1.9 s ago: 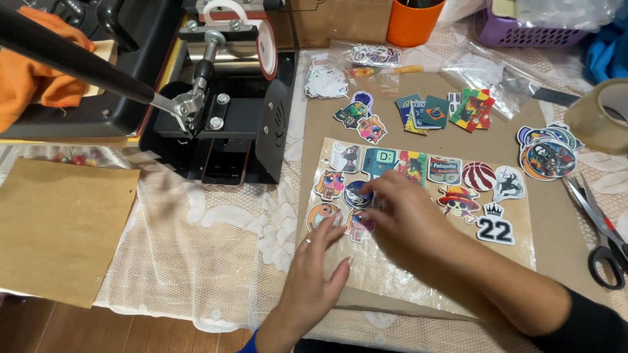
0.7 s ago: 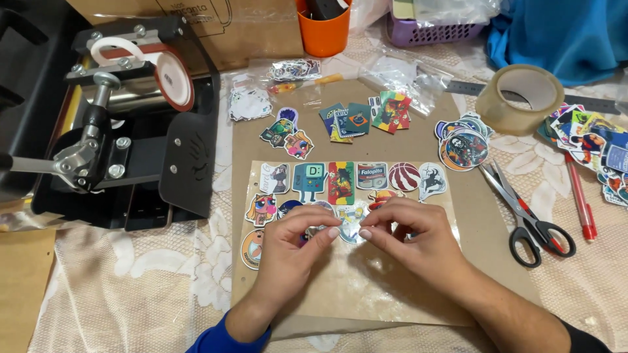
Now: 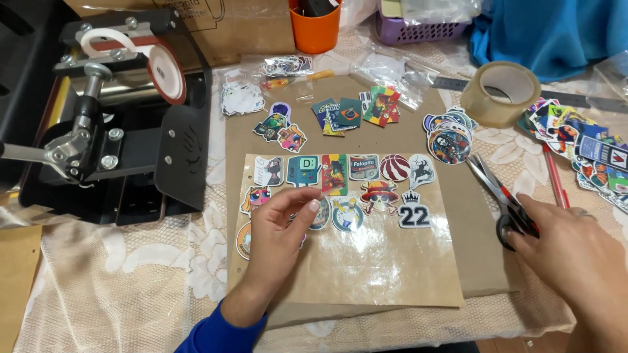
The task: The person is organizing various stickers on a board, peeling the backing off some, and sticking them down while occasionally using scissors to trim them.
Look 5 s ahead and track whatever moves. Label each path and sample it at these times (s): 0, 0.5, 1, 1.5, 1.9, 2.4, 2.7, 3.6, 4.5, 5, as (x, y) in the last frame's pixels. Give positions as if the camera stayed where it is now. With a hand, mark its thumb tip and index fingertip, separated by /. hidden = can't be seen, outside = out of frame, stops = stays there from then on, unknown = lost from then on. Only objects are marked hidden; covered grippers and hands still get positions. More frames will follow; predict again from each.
black-handled scissors: (506, 204) (490, 264) (373, 255) (378, 248) (369, 243) (497, 234) (531, 198) hidden (534, 193) (534, 193)
Adventure Time Finn and Jake sticker: hidden hidden hidden hidden hidden hidden hidden (450, 135) (360, 234) (360, 232)
left hand: (316, 203)/(321, 193) (328, 209)/(331, 203) (338, 218)/(337, 212) (333, 214)/(337, 208) (338, 225)/(329, 209) (326, 223)/(315, 207) (327, 222)/(315, 200) (326, 216)/(314, 192) (352, 257)/(325, 253) (335, 278)/(334, 271)
right hand: (513, 234)/(518, 199) (451, 282)/(464, 247) (350, 286)/(368, 270) (354, 269)/(371, 262) (365, 255)/(375, 242) (490, 247)/(496, 215) (530, 225)/(539, 228) (454, 131)/(458, 135) (399, 258)/(381, 246) (397, 266)/(379, 252)

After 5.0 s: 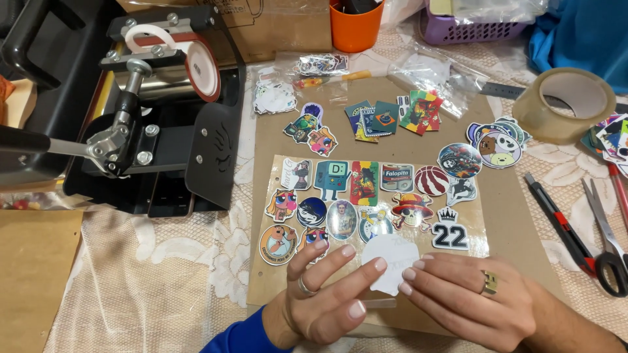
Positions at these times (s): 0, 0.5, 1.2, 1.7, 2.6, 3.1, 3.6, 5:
red and black utility knife: (560, 224) (560, 224) (560, 224) (560, 224) (560, 224) (560, 224) hidden (554, 212)
Adventure Time Finn and Jake sticker: (390, 263) (391, 273) (392, 256) (402, 200) (337, 264) (285, 288) (262, 288) (274, 290)
left hand: (358, 311)/(358, 306) (361, 320)/(364, 316) (370, 265)/(304, 222) (316, 231)/(247, 183) (335, 299)/(296, 249) (266, 304)/(211, 257) (269, 308)/(216, 267) (292, 291)/(295, 283)
right hand: (429, 307)/(409, 287) (435, 306)/(413, 289) (408, 256)/(410, 250) (424, 199)/(420, 191) (354, 256)/(360, 250) (307, 277)/(310, 279) (288, 281)/(295, 281) (554, 239)/(560, 210)

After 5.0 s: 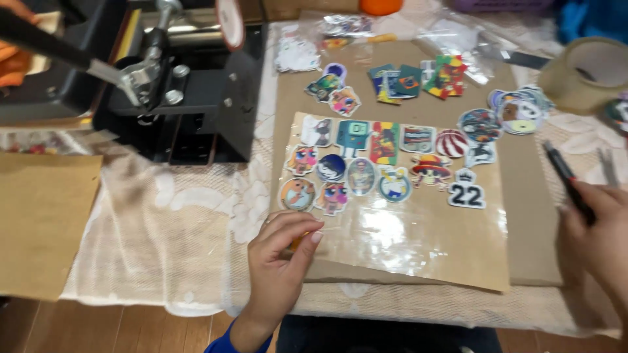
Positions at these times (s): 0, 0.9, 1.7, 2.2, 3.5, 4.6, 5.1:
black-handled scissors: (609, 171) (609, 171) (609, 171) (622, 207) (468, 264) (479, 247) (601, 204)
red and black utility knife: (569, 181) (572, 192) (594, 51) (604, 56) stops
left hand: (318, 232)/(322, 225) (352, 242)/(356, 233) (343, 246)/(346, 237) (360, 227)/(368, 219) (432, 239)/(439, 232) (440, 240)/(435, 233) (369, 212)/(366, 182)
right hand: (566, 209)/(575, 180) (599, 225)/(605, 209) (602, 76)/(611, 74) (612, 244)/outside (421, 307)/(443, 271) (461, 257)/(459, 239) (604, 217)/(606, 193)

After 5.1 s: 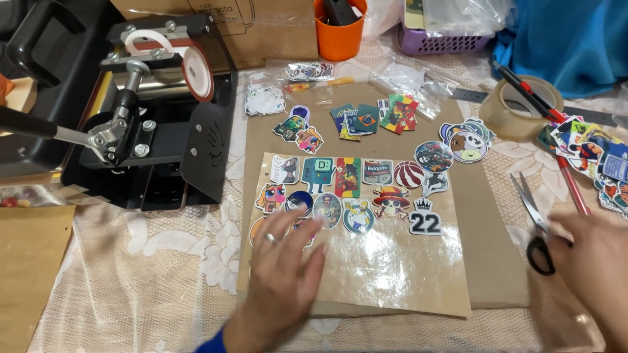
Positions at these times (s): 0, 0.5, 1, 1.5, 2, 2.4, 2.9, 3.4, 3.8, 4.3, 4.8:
round Bob Marley sticker: (434, 156) (426, 154) (430, 150) (446, 133) (399, 193) (372, 224) (372, 232) (365, 235) (352, 223) (408, 173) (318, 268)
left hand: (325, 248)/(318, 221) (284, 187)/(279, 165) (305, 204)/(306, 182) (305, 205)/(304, 182) (296, 206)/(293, 178) (343, 247)/(343, 259) (359, 262)/(361, 260) (349, 248)/(303, 192) (333, 226)/(281, 167) (294, 201)/(249, 156) (286, 296)/(248, 241)
right hand: (553, 234)/(552, 212) (424, 188)/(413, 162) (427, 166)/(431, 131) (450, 143)/(463, 150) (436, 224)/(423, 217) (423, 244)/(401, 229) (415, 249)/(397, 237) (403, 244)/(387, 239) (375, 231)/(375, 227) (426, 171)/(425, 163) (336, 265)/(338, 255)

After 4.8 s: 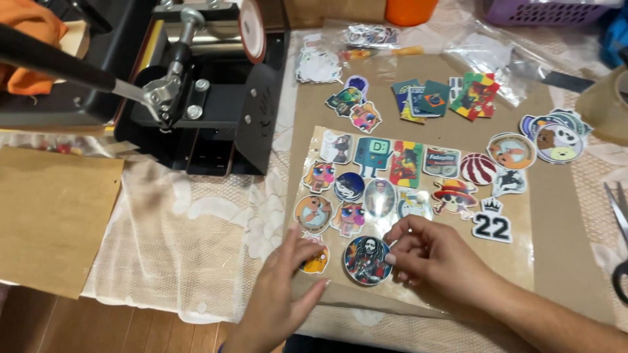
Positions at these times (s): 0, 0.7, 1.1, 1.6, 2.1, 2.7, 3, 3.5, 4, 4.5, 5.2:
round Bob Marley sticker: (368, 260) (346, 260) (348, 259) (350, 264) stops
round capybara sticker: (511, 152) (511, 152) (511, 152) (511, 152) (511, 152) (511, 149) (528, 121) (515, 215) (517, 258) (513, 278) (530, 216)
left hand: (331, 283)/(299, 222) (344, 298)/(329, 255) (363, 319)/(350, 256) (368, 314)/(388, 253) (408, 335)/(414, 253) (378, 219)/(370, 151) (380, 198)/(373, 103) (481, 271)/(482, 250) (468, 233)/(464, 250) (469, 239)/(466, 256) (482, 201)/(499, 203)
right hand: (386, 258)/(388, 247) (363, 259)/(372, 248) (374, 267)/(381, 261) (427, 292)/(430, 282) (451, 288)/(439, 277) (506, 163)/(507, 104) (538, 126)/(555, 88) (546, 270)/(543, 246) (549, 250)/(536, 248) (499, 267)/(508, 267) (493, 208)/(486, 191)

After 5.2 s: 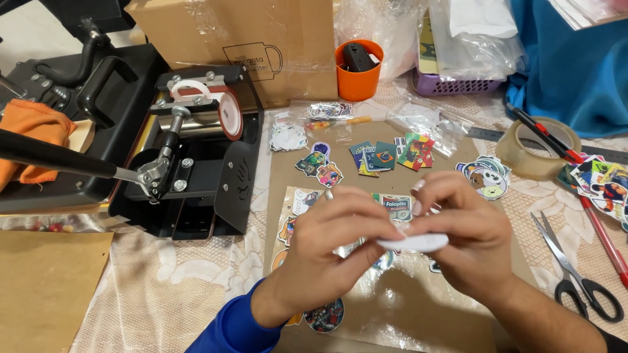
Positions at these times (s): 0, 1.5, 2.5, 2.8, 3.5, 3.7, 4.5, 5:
round capybara sticker: (413, 242) (359, 284) (354, 281) (352, 283) stops
left hand: (392, 236)/(399, 236) (332, 310)/(336, 295) (364, 344)/(355, 285) (358, 329)/(353, 284) (324, 74)/(327, 79) (317, 106)/(322, 112) (97, 226)/(104, 216) (87, 250)/(87, 255)
right hand: (410, 241)/(403, 228) (372, 280)/(373, 270) (369, 292)/(360, 288) (366, 290)/(364, 283) outside outside (468, 338)/(456, 296) (473, 322)/(459, 291)

